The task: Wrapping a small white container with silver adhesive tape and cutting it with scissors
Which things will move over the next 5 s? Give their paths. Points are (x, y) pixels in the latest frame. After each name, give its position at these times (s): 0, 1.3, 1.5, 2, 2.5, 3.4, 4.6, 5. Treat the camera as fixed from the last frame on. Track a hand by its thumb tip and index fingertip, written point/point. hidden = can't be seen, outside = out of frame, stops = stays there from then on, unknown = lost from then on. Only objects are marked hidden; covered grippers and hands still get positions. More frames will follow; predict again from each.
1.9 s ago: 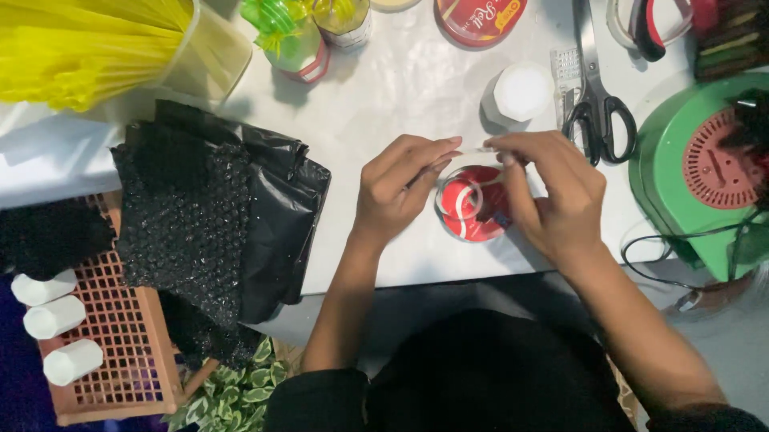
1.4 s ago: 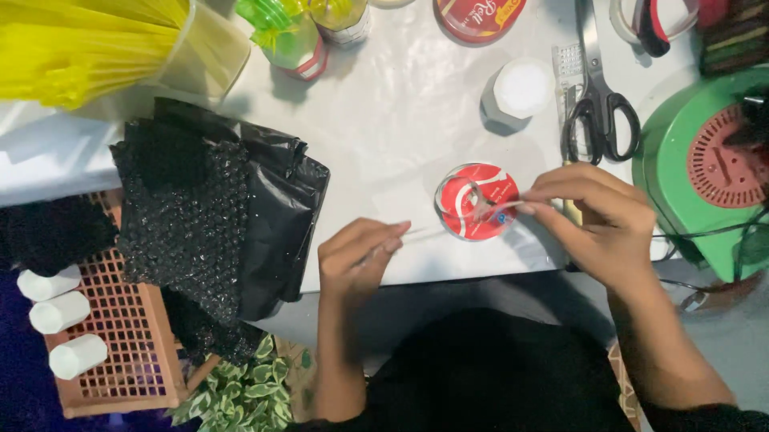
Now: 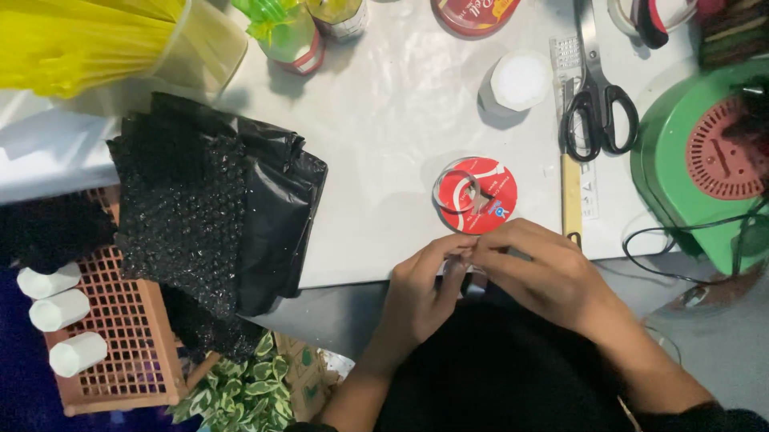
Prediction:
silver tape strip: (473, 274) (476, 201) (487, 196) (528, 175) (492, 203) (495, 226) (496, 205) (462, 189)
left hand: (462, 258)/(474, 240) (479, 214)/(468, 179) (473, 201)/(478, 170) (451, 188)/(454, 158) (421, 192)/(446, 161) (469, 198)/(478, 171) (470, 191)/(482, 168) (441, 171)/(453, 155)
right hand: (479, 263)/(473, 265) (495, 196)/(496, 169) (495, 203)/(497, 166) (624, 179)/(629, 175) (570, 183)/(565, 182) (500, 176)/(505, 159) (506, 176)/(503, 169) (465, 188)/(473, 176)

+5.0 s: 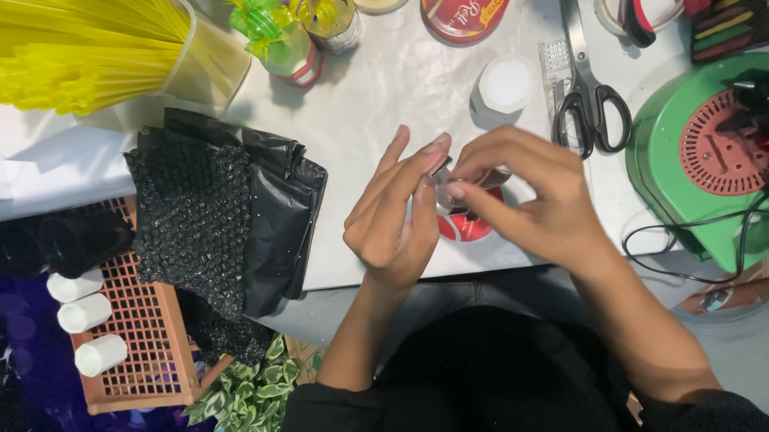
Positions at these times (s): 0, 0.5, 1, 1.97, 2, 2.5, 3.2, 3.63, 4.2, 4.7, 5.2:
silver tape strip: (445, 186) (450, 169) (431, 165) (414, 165) (414, 165) (421, 167) (417, 169) (447, 185) (442, 174) (449, 178) (430, 169)
left hand: (423, 170)/(433, 154) (414, 156)/(417, 134) (396, 141)/(394, 119) (368, 132)/(366, 111) (369, 132)/(366, 111) (369, 133)/(364, 113) (358, 144)/(348, 127) (401, 167)/(402, 141) (405, 158)/(416, 138) (419, 161)/(430, 140) (388, 148)/(385, 129)
right hand: (448, 186)/(455, 174) (431, 170)/(453, 159) (454, 178)/(464, 183) (458, 199)/(458, 189) (459, 198)/(458, 187) (453, 206)/(458, 189) (467, 217)/(468, 205) (485, 188)/(486, 165) (438, 206)/(463, 170) (439, 202)/(464, 188) (462, 195)/(453, 199)

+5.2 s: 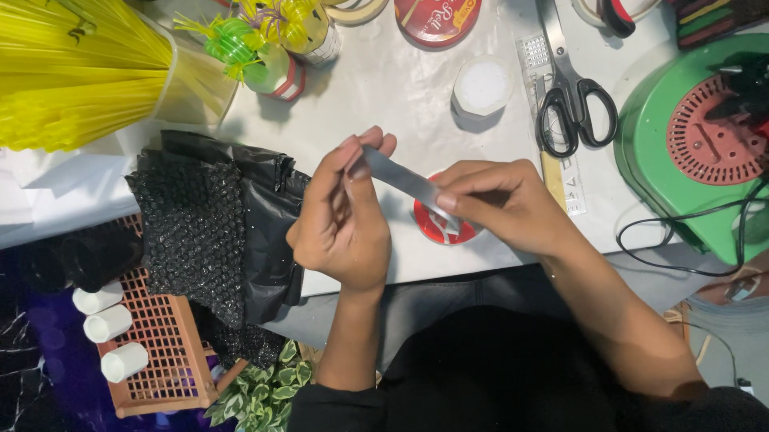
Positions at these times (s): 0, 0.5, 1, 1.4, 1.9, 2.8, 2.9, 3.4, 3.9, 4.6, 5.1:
silver tape strip: (405, 180) (379, 180) (374, 159) (378, 165) (390, 185) (407, 170) (406, 170) (403, 168) (397, 176) (394, 175) (390, 177)
left hand: (357, 164)/(353, 146) (311, 154)/(304, 136) (303, 140)/(291, 119) (294, 148)/(284, 132) (349, 167)/(348, 154) (361, 148)/(356, 131) (355, 146)/(350, 128) (332, 151)/(324, 133) (306, 170)/(297, 157) stops
right hand: (442, 201)/(434, 206) (435, 214)/(448, 216) (443, 192)/(444, 196) (450, 191)/(453, 189) (446, 192)/(448, 152) (445, 197)/(439, 207) (450, 200)/(445, 206) (469, 193)/(466, 192) (464, 193)/(474, 175) (471, 187)/(475, 181) (472, 192)/(473, 187)

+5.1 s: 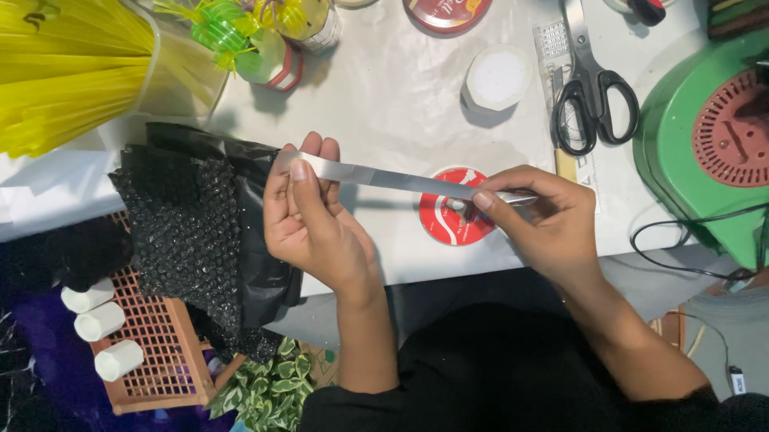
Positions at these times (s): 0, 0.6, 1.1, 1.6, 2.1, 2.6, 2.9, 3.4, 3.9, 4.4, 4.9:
silver tape strip: (392, 180) (388, 183) (389, 186) (392, 193) (392, 195) (392, 194) (392, 195) (409, 204) (395, 247) (395, 260) (411, 278)
left hand: (298, 168)/(295, 154) (289, 172)/(289, 161) (289, 177)/(286, 164) (294, 178)/(291, 168) (295, 180)/(296, 171) (297, 180)/(298, 171) (296, 180)/(298, 171) (310, 216)/(311, 209) (298, 265)/(298, 260) (300, 280)/(290, 286) (329, 305)/(323, 297)
right hand: (479, 195)/(480, 190) (482, 197)/(485, 193) (488, 196)/(486, 193) (490, 207)/(491, 207) (488, 208)/(492, 210) (490, 208)/(493, 213) (488, 208)/(492, 214) (484, 203)/(489, 204) (484, 214)/(484, 225) (489, 223)/(490, 225) (500, 246)/(507, 242)

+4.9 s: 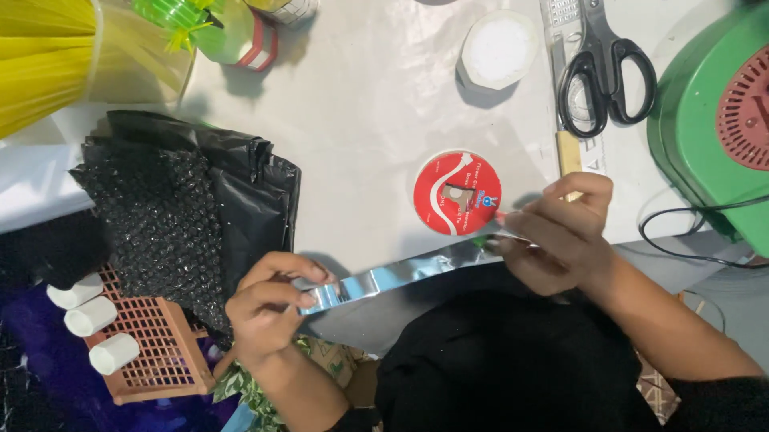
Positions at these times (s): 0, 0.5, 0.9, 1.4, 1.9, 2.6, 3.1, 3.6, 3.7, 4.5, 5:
silver tape strip: (402, 272) (450, 253) (463, 253) (435, 252) (448, 239) (445, 239) (435, 233) (414, 242) (408, 245) (422, 240) (401, 225)
black-handled scissors: (598, 34) (598, 34) (598, 34) (598, 34) (598, 34) (598, 34) (598, 34) (596, 35) (599, 31) (572, 292) (519, 304)
left hand: (315, 302)/(307, 295) (429, 262)/(432, 231) (458, 261)/(448, 265) (449, 251)/(445, 262) (442, 240)/(438, 258) (432, 231)/(436, 253) (426, 235)/(428, 254) (413, 235)/(416, 241) (417, 234)/(422, 241) (420, 222)/(427, 228) (400, 200)/(404, 211)
right hand: (498, 236)/(506, 231) (491, 259)/(484, 259) (496, 257)/(496, 259) (491, 262)/(462, 226) (460, 236)/(460, 236) (458, 224)/(463, 219) (466, 216)/(475, 224) (581, 104)/(630, 87) (586, 94)/(636, 93) (633, 417)/(560, 318) (587, 391)/(521, 342)

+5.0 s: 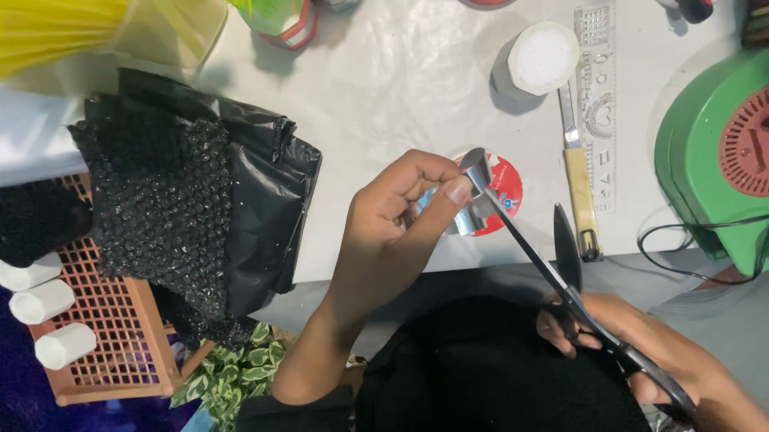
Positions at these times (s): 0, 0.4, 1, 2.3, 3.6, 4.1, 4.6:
silver tape strip: (459, 212) (485, 239) (492, 242) (490, 242) (461, 204) (461, 204) (381, 209)
black-handled scissors: (570, 298) (552, 276) (540, 264) (534, 260) (512, 231) (509, 236) (623, 209)
left hand: (463, 187)/(462, 199) (496, 212)/(489, 228) (509, 219)/(501, 235) (508, 220)/(500, 234) (487, 184)/(476, 204) (483, 185)/(472, 202) (379, 191)/(378, 195)
right hand: (646, 380)/(548, 340) (607, 350)/(542, 330) (599, 342)/(518, 316) (574, 328)/(515, 314) (538, 300)/(505, 303) (530, 300)/(506, 303) (624, 286)/(572, 237)

